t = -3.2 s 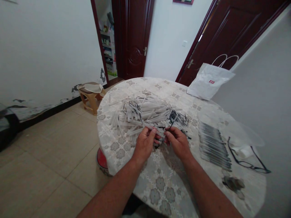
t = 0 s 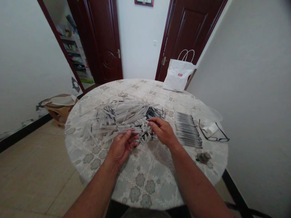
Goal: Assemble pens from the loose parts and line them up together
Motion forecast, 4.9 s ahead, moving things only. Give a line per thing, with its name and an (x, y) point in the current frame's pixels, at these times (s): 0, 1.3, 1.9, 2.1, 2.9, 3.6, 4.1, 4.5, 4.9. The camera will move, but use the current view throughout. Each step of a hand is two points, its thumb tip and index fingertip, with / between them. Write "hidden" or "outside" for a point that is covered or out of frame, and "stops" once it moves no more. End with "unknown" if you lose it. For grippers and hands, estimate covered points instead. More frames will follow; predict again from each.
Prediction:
small black pen tip: hidden (162, 126) (145, 134) (145, 134) (147, 134) (146, 137) (147, 138) hidden hidden
left hand: (132, 132)/(134, 131) (133, 132)/(133, 131) (136, 134)/(136, 132) (136, 134)/(137, 132) (138, 136)/(140, 134) stops
right hand: (151, 124)/(148, 122) (163, 129)/(162, 129) (147, 137)/(146, 134) (146, 137)/(146, 136) (149, 137)/(148, 134) (150, 137)/(150, 145) (149, 139)/(149, 143) (148, 139)/(151, 146) (149, 139)/(150, 145)

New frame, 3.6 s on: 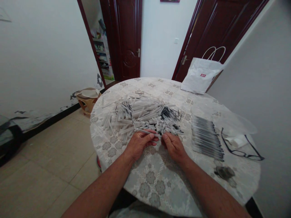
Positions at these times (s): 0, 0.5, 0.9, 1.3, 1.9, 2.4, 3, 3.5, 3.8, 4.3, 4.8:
translucent pen barrel: (147, 132) (147, 133) (147, 132) (147, 132) (170, 123) (173, 120) (175, 118) (173, 119) (171, 118) (163, 123) (162, 123)
translucent pen cap: hidden hidden hidden hidden hidden hidden hidden hidden (159, 120) (151, 116) (152, 117)
left hand: (155, 135)/(155, 134) (155, 135)/(155, 134) (155, 135)/(155, 134) (154, 135)/(155, 134) (153, 134)/(152, 131) (163, 139)/(164, 136) (170, 143)/(170, 144) (170, 143)/(171, 144) (159, 121)/(159, 120) (151, 116)/(150, 114) (152, 117)/(152, 115)
right hand: (164, 136)/(163, 145) (163, 138)/(162, 142) (163, 138)/(164, 145) (163, 138)/(164, 145) (176, 129)/(174, 127) (181, 127)/(178, 124) (183, 127)/(181, 123) (182, 127)/(180, 123) (181, 127)/(179, 124) (175, 131)/(173, 127) (173, 132)/(171, 129)

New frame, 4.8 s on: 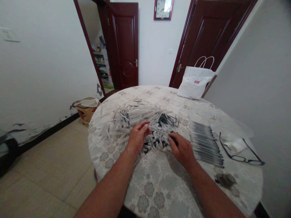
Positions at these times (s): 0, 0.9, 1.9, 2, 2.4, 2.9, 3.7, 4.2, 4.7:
translucent pen barrel: (160, 131) (156, 134) (202, 125) (201, 124) (200, 124) hidden hidden hidden hidden
left hand: (149, 125)/(149, 123) (147, 124)/(148, 123) (160, 136)/(161, 136) (160, 137)/(161, 137) (158, 135)/(158, 135) (155, 132)/(156, 133) (159, 142)/(162, 142) (156, 132)/(155, 126) (155, 131)/(155, 131)
right hand: (170, 139)/(168, 136) (163, 142)/(161, 141) (205, 129)/(202, 128) (205, 130)/(201, 129) (207, 134)/(201, 132) (197, 129)/(195, 129) (156, 123)/(155, 123) (163, 131)/(161, 130) (179, 124)/(178, 123)

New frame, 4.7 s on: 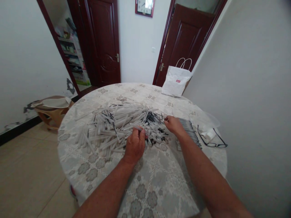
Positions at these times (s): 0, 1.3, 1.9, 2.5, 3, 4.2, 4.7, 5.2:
translucent pen barrel: (139, 129) (136, 127) (138, 127) (151, 137) (141, 129) (145, 130) (144, 130) (142, 131)
thin black ink refill: (163, 118) (155, 132) (156, 132) hidden hidden hidden hidden hidden
small black pen tip: hidden hidden hidden hidden (164, 137) (155, 131) stops
left hand: (144, 131)/(144, 131) (141, 126)/(141, 127) (146, 128)/(144, 129) (159, 140)/(159, 140) (144, 128)/(144, 129) (150, 132)/(149, 130) stops
right hand: (166, 121)/(165, 121) (163, 135)/(159, 136) (162, 135)/(159, 135) (165, 133)/(155, 127) (167, 141)/(163, 141) (157, 135)/(154, 132) stops

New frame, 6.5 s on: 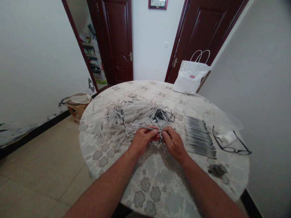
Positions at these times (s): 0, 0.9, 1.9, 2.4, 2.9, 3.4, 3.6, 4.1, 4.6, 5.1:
translucent pen barrel: (148, 128) (150, 128) (172, 117) (171, 117) (164, 125) (161, 125) (156, 126) (151, 127) (155, 130) (178, 124)
left hand: (158, 131)/(158, 130) (159, 132)/(158, 131) (160, 142)/(162, 141) (159, 140)/(161, 139) (148, 124)/(146, 122) (148, 123)/(147, 121) (145, 122)/(145, 120) (142, 120)/(142, 119) (146, 121)/(146, 119) (153, 127)/(155, 126)
right hand: (163, 133)/(163, 137) (164, 133)/(164, 139) (180, 124)/(179, 122) (180, 125)/(179, 123) (178, 128)/(175, 126) (175, 128)/(173, 127) (168, 132)/(167, 130) (161, 136)/(156, 132) (160, 134)/(158, 135) (183, 128)/(181, 128)

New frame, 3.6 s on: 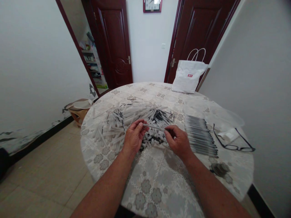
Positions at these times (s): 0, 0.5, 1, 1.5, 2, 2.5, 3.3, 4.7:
translucent pen barrel: (154, 127) (150, 129) (153, 131) (177, 124) (193, 117) (193, 118) hidden hidden
left hand: (143, 124)/(143, 121) (140, 122)/(140, 121) (144, 122)/(145, 120) (151, 128)/(153, 127) (149, 128)/(151, 127) (149, 129)/(151, 129) (151, 135)/(155, 137) (146, 125)/(148, 130)
right hand: (166, 132)/(165, 131) (159, 137)/(155, 133) (158, 135)/(157, 137) (182, 128)/(180, 128) (198, 123)/(195, 123) (199, 124)/(195, 124) (149, 123)/(148, 121) (170, 118)/(167, 117)

